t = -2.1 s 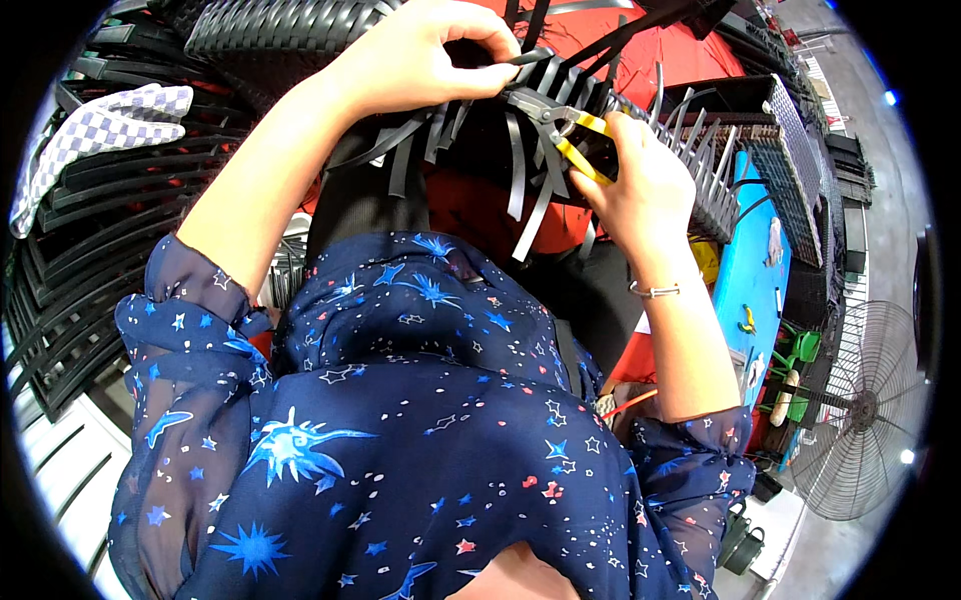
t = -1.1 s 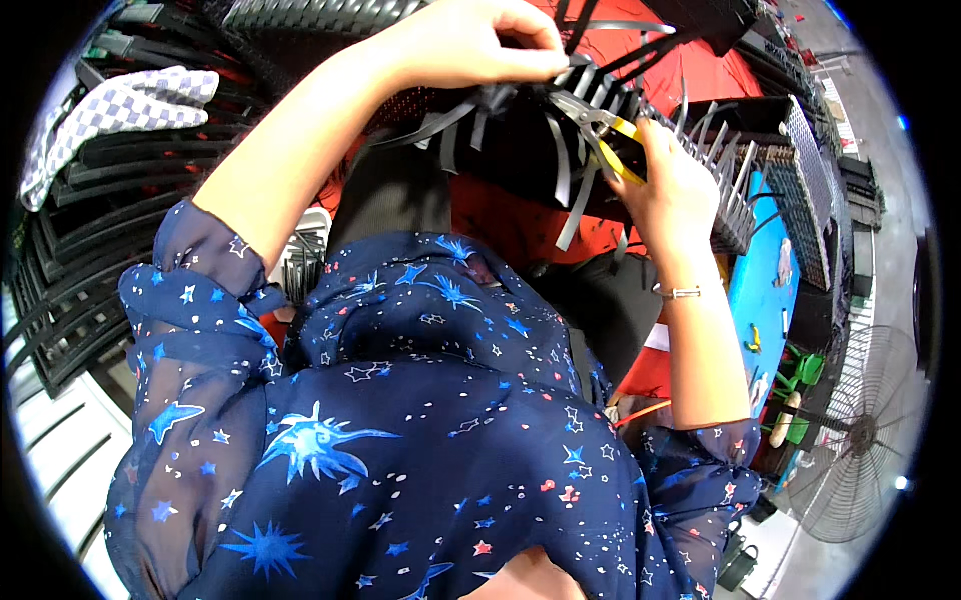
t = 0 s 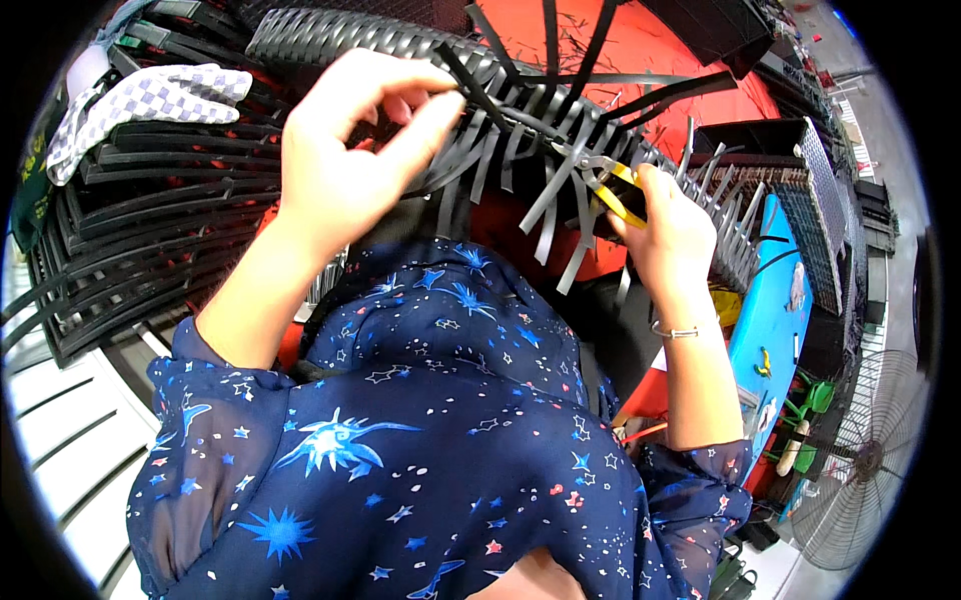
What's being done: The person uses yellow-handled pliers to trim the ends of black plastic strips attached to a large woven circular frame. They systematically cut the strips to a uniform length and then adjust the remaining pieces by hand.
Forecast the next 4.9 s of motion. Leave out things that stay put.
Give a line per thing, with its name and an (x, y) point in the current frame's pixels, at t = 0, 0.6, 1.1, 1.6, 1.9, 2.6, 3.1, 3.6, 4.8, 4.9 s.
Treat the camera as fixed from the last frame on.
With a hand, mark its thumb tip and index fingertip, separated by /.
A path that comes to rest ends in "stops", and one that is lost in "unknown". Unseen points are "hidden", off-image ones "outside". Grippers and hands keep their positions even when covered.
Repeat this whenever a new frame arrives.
yellow-handled pliers: (605, 177) (608, 186) (618, 178) (619, 189) (622, 191) (627, 197) (610, 197) (599, 196) (617, 206) (616, 205)
left hand: (450, 114)/(450, 90) (516, 209)/(526, 187) (521, 204)/(537, 188) (512, 204)/(534, 181) (513, 197)/(539, 172) (516, 190)/(537, 168) (517, 176)/(527, 156) (512, 187)/(523, 168) (448, 163)/(446, 159) (460, 166)/(455, 160)
right hand: (614, 218)/(636, 174) (613, 220)/(641, 177) (628, 216)/(654, 182) (627, 229)/(651, 194) (634, 234)/(657, 190) (642, 234)/(659, 197) (625, 234)/(643, 187) (615, 230)/(636, 196) (633, 250)/(655, 187) (637, 248)/(653, 184)

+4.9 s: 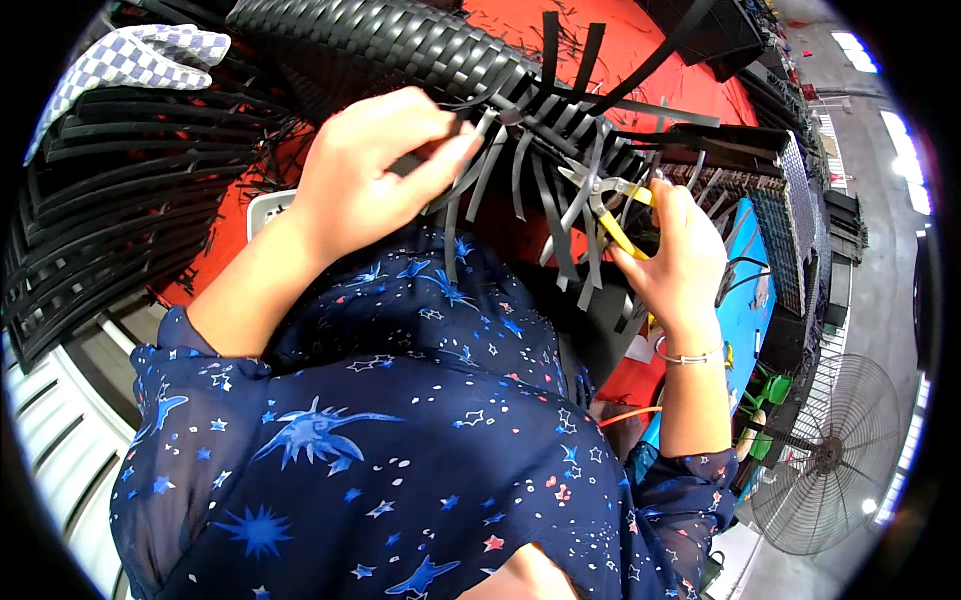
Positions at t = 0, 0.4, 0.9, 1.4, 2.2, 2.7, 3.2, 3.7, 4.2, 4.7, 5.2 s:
yellow-handled pliers: (610, 199) (609, 190) (588, 174) (575, 178) (571, 187) (573, 180) (605, 204) (605, 195) (625, 216) (663, 184) (588, 170)
left hand: (466, 147)/(460, 140) (488, 171)/(507, 143) (517, 134)/(511, 110) (492, 159)/(502, 146) (493, 193)/(513, 172) (497, 188)/(515, 169) (487, 283)/(495, 239) (468, 161)/(482, 135) (461, 166)/(476, 131) (464, 145)/(477, 113) (480, 146)/(497, 122)
right hand: (625, 243)/(651, 184) (626, 236)/(647, 179) (605, 222)/(627, 167) (591, 221)/(617, 175) (577, 229)/(605, 177) (584, 223)/(604, 172) (608, 247)/(637, 186) (614, 243)/(635, 180) (637, 269)/(656, 192) (640, 236)/(693, 144) (614, 214)/(623, 154)

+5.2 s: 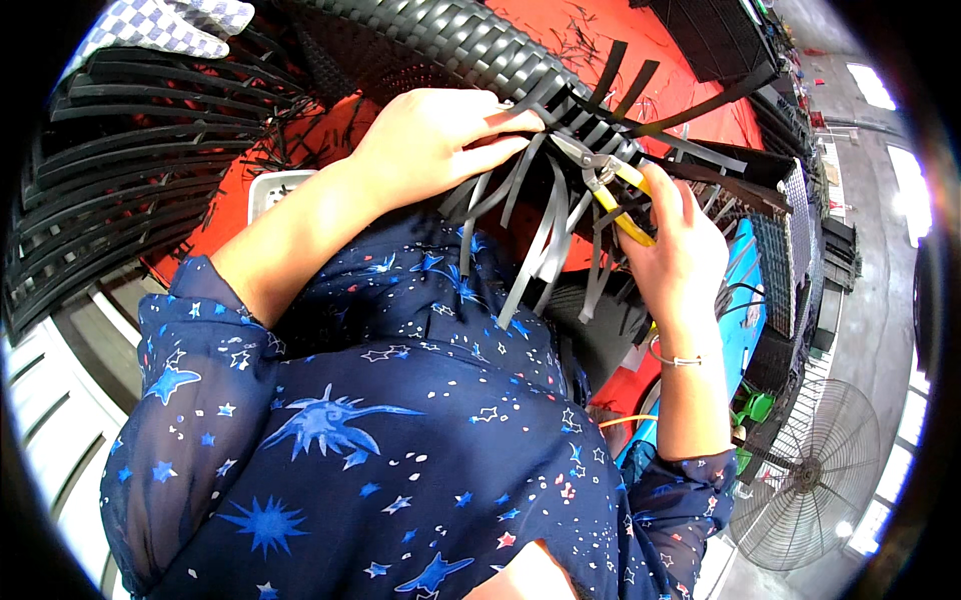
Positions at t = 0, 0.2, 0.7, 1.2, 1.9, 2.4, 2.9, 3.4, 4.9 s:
yellow-handled pliers: (608, 180) (605, 182) (593, 184) (585, 183) (578, 176) (590, 186) (582, 179) (597, 198) (567, 164)
left hand: (508, 146)/(527, 124) (508, 153)/(523, 131) (515, 158)/(541, 137) (502, 163)/(537, 146) (505, 160)/(540, 142) (510, 166)/(535, 146) (507, 165)/(539, 146) (434, 156)/(429, 154) (495, 156)/(518, 137)
right hand: (628, 226)/(644, 169) (624, 228)/(644, 169) (609, 228)/(628, 176) (605, 228)/(628, 181) (597, 230)/(624, 181) (608, 229)/(626, 189) (601, 227)/(624, 195) (610, 248)/(639, 191) (593, 222)/(610, 166)

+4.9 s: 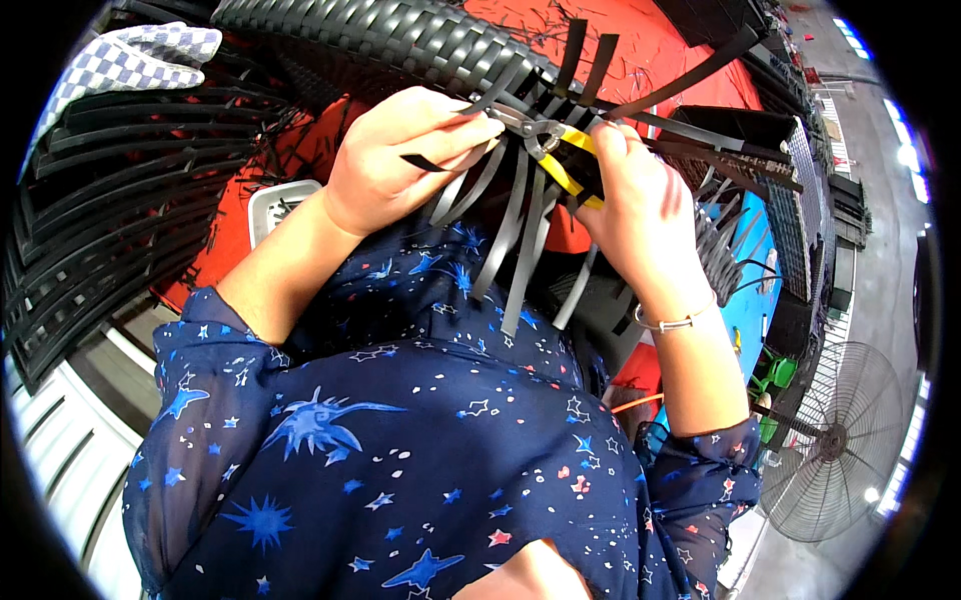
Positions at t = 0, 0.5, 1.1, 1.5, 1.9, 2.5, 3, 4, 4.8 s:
yellow-handled pliers: (554, 147) (552, 163) (551, 163) (566, 165) (625, 177) (783, 344) (778, 358) (683, 405) (695, 405)
black woven frame with plastic strips: (533, 87) (533, 87) (533, 87) (533, 87) (533, 87) (562, 114) (600, 142) (576, 136) (599, 155)
left hand: (475, 148)/(494, 126) (405, 135)/(405, 131) (449, 144)/(474, 116) (453, 129)/(476, 104) (470, 92)/(473, 75) (417, 64)/(429, 43) (415, 109)/(437, 94) (569, 164)/(544, 185) (532, 157)/(515, 163)
right hand: (588, 204)/(598, 144) (583, 218)/(606, 165) (622, 211)/(625, 161) (617, 213)/(629, 163) (616, 227)/(652, 165) (732, 324)/(799, 305) (748, 338)/(797, 348) (679, 395)/(700, 406) (683, 401)/(681, 409)

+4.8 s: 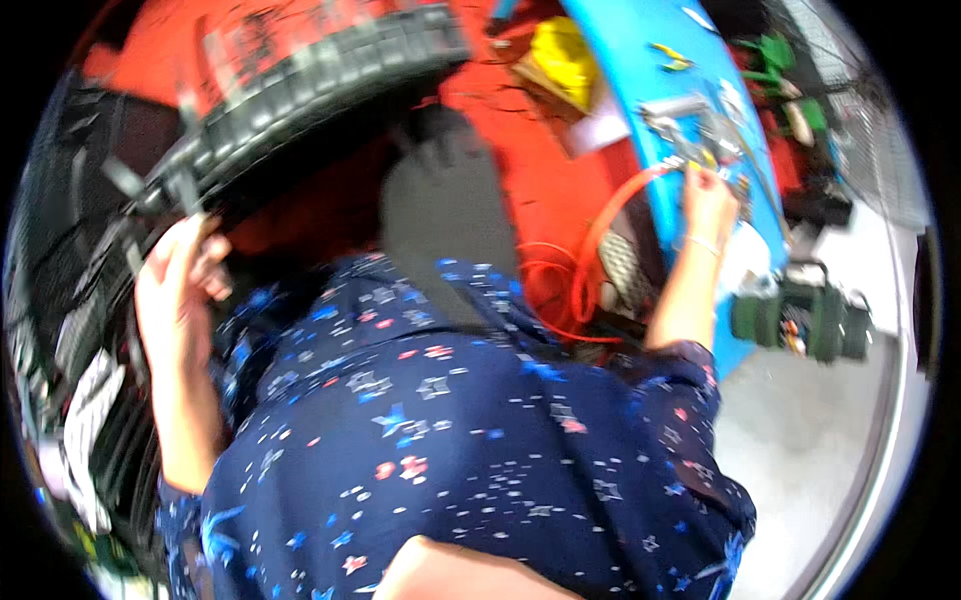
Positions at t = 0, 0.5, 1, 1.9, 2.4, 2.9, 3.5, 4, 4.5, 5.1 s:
yellow-handled pliers: (703, 162) (713, 213) stops
black woven frame with plastic strips: (210, 153) (190, 180) (197, 171) (193, 179) (190, 180) (201, 174) stops
left hand: (189, 224)/(210, 221) (237, 203)/(253, 220) (265, 190)/(278, 205) (267, 188)/(277, 205) (261, 194)/(278, 210) (271, 192)/(284, 205) (274, 190)/(288, 201) (273, 192)/(285, 204) (284, 181)/(295, 197) (263, 185)/(279, 204)
right hand: (693, 166)/(701, 174) (612, 109)/(614, 93) (285, 230)/(265, 222) (286, 239)/(265, 228) (276, 172)/(287, 210) (282, 155)/(285, 193) (292, 187)/(296, 175) (300, 202)/(298, 190) (279, 105)/(270, 69) (226, 51)/(230, 35)

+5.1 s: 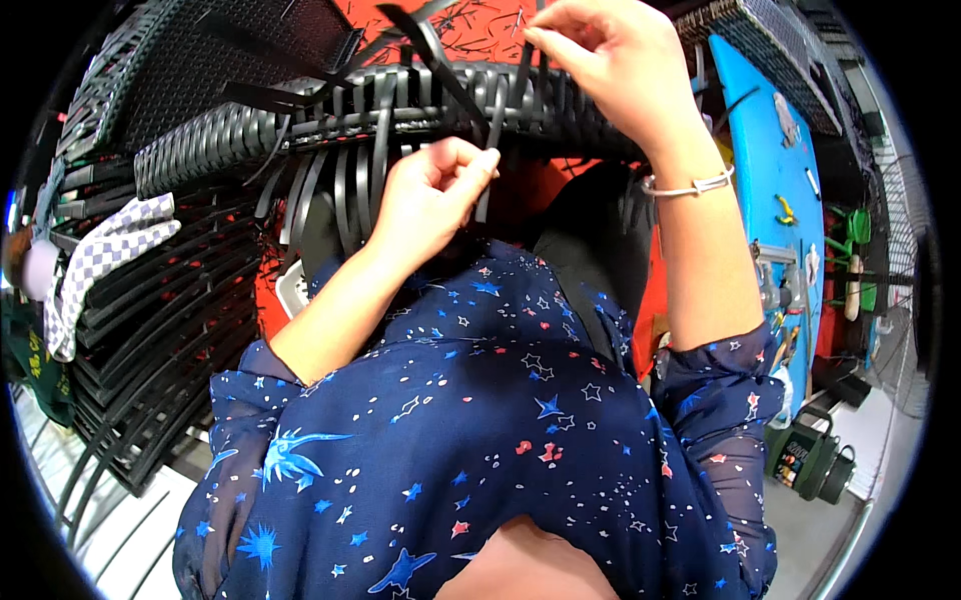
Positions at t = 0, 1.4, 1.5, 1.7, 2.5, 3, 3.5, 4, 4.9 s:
black woven frame with plastic strips: (428, 102) (465, 89) (465, 88) (464, 89) (459, 94) (435, 103) (430, 105) (419, 102) (402, 104)
left hand: (489, 155)/(487, 177) (470, 97)/(468, 90) (470, 99)/(468, 90) (467, 105)/(464, 94) (486, 109)/(472, 100) (450, 133)/(446, 98) (478, 145)/(472, 128) (479, 151)/(476, 140) (476, 156)/(469, 158)
right hand: (536, 34)/(542, 24) (490, 166)/(485, 165) (490, 165)/(485, 165) (490, 165)/(484, 166) (490, 166)/(484, 166) (492, 169)/(488, 162) (481, 156)/(481, 159) (501, 179)/(507, 179) (489, 182)/(487, 190)

